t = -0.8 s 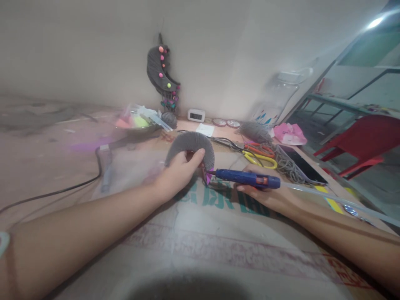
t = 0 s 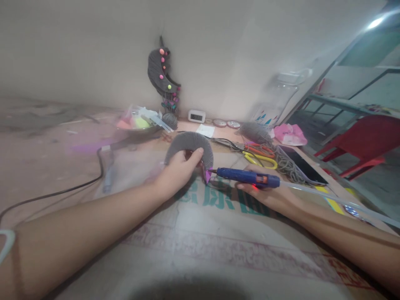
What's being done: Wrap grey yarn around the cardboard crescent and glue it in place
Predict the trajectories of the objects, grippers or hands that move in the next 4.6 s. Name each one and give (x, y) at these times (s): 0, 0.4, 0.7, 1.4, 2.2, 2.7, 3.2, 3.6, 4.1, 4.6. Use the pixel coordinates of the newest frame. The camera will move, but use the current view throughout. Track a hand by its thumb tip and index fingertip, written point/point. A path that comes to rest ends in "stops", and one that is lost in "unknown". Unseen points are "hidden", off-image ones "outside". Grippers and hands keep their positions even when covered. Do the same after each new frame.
blue hot glue gun: (248, 178) (249, 177) (249, 177) (249, 174) (233, 113) (224, 123) stops
grey yarn strand: hidden hidden hidden (223, 182) (223, 182) (223, 182) (223, 182) (211, 189) (211, 186) (221, 171)
left hand: (202, 149)/(200, 164) (203, 148)/(201, 164) (202, 148)/(201, 164) (201, 147)/(201, 163) (200, 146)/(201, 163) (202, 147)/(200, 163) (201, 147)/(198, 163) (198, 144)/(198, 159) (210, 153)/(206, 168) (205, 152)/(204, 165)
right hand: (236, 183)/(244, 184) (236, 182)/(245, 184) (236, 182)/(246, 184) (237, 179)/(247, 182) (230, 122)/(234, 121) (224, 129)/(225, 128) (229, 155)/(226, 146) (214, 192)/(214, 196) (214, 184)/(210, 185) (229, 171)/(224, 163)

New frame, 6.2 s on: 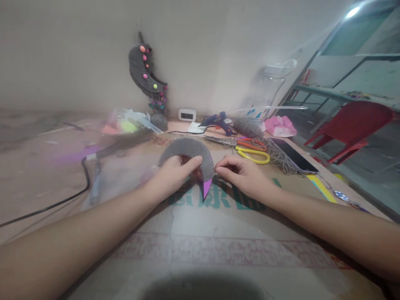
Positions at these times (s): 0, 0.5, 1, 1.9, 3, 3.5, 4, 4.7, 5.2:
yarn-wrapped cardboard crescent: (191, 147) (194, 147) (201, 148) (198, 145) (197, 150) (201, 153) (199, 149) (202, 151) (205, 155)
grey yarn strand: (215, 173) (217, 174) (219, 174) (216, 169) (218, 172) (219, 188) (220, 186) (226, 153) (227, 153)
left hand: (203, 157)/(204, 171) (206, 158)/(203, 169) (210, 168)/(202, 178) (207, 162)/(199, 175) (202, 156)/(197, 173) (206, 160)/(199, 176) (205, 157)/(199, 173) (204, 156)/(201, 174) unknown
right hand: (217, 169)/(216, 175) (219, 163)/(215, 171) (216, 165)/(218, 174) (217, 165)/(218, 176) (216, 165)/(220, 175) (201, 170)/(197, 172) (209, 162)/(206, 161) (212, 164)/(213, 169) (214, 163)/(218, 169)

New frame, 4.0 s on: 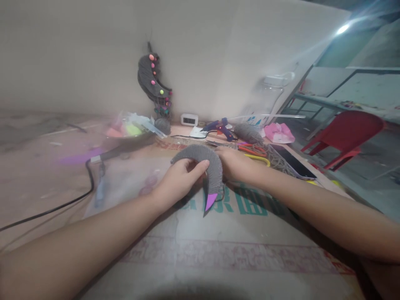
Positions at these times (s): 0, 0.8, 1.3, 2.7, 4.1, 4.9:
yarn-wrapped cardboard crescent: (204, 154) (207, 156) (209, 159) (205, 159) (211, 173) (211, 178)
grey yarn strand: (223, 190) (229, 160) (231, 160) (221, 159) (227, 171) (226, 174)
right hand: (212, 166)/(209, 166) (217, 169)/(216, 173) (218, 168)/(221, 173) (218, 167)/(209, 166) (233, 174)/(225, 168) (229, 180)/(224, 172)

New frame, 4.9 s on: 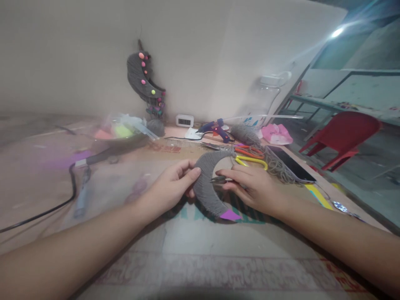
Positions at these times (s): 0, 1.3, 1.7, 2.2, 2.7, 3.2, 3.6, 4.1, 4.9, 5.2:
yarn-wrapped cardboard crescent: (204, 183) (200, 172) (194, 166) (194, 166) (195, 167) (195, 167) (196, 167) (198, 168) stops
grey yarn strand: (220, 178) (229, 163) (217, 195) (214, 196) (214, 197) (216, 198) (214, 197) (213, 197) (216, 194) (209, 187)
left hand: (202, 170)/(202, 175) (200, 164)/(196, 167) (195, 162)/(191, 162) (196, 162)/(191, 163) (197, 162)/(192, 164) (197, 162)/(193, 164) (196, 163)/(192, 164) (200, 165)/(195, 165) (200, 166)/(198, 166) (202, 167)/(198, 168)
right hand: (224, 185)/(218, 176) (232, 167)/(229, 162) (221, 189)/(222, 180) (219, 190)/(221, 182) (220, 192)/(220, 184) (220, 192)/(220, 181) (218, 193)/(219, 183) (216, 193)/(218, 183) (218, 192)/(218, 182) (215, 196)/(216, 185)

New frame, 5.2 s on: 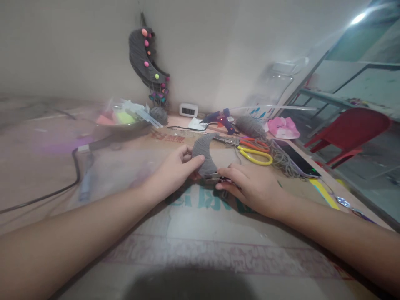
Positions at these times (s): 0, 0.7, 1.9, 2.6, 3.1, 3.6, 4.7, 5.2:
grey yarn strand: (214, 178) (214, 177) (212, 181) (212, 178) (222, 178) (213, 176) (217, 179) (213, 177)
left hand: (208, 157)/(202, 158) (208, 159)/(203, 159) (208, 161)/(199, 162) (208, 162)/(202, 162) (206, 156)/(201, 163) (206, 158)/(201, 167) stops

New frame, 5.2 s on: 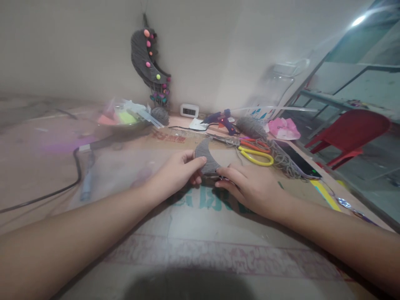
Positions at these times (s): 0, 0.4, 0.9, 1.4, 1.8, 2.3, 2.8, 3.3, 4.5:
yarn-wrapped cardboard crescent: (206, 159) (206, 160) (211, 159) (215, 159) (215, 161) (198, 146) (196, 143) (203, 149) (189, 132)
grey yarn strand: (214, 178) (214, 177) (240, 152) (193, 140) (203, 154) (214, 171) (213, 173) (216, 195) (218, 169)
left hand: (209, 160)/(205, 168) (209, 161)/(205, 169) (207, 154)/(202, 164) (220, 164)/(202, 160) (207, 148)/(204, 150) (206, 150)/(194, 170) (202, 145)/(194, 167) (215, 158)/(209, 168) (193, 140)/(191, 149)
right hand: (219, 185)/(221, 177) (220, 185)/(222, 178) (244, 143)/(242, 135) (215, 141)/(207, 133) (212, 155)/(217, 162) (208, 155)/(213, 169) (211, 153)/(208, 168) (219, 169)/(210, 162) (241, 155)/(236, 155)

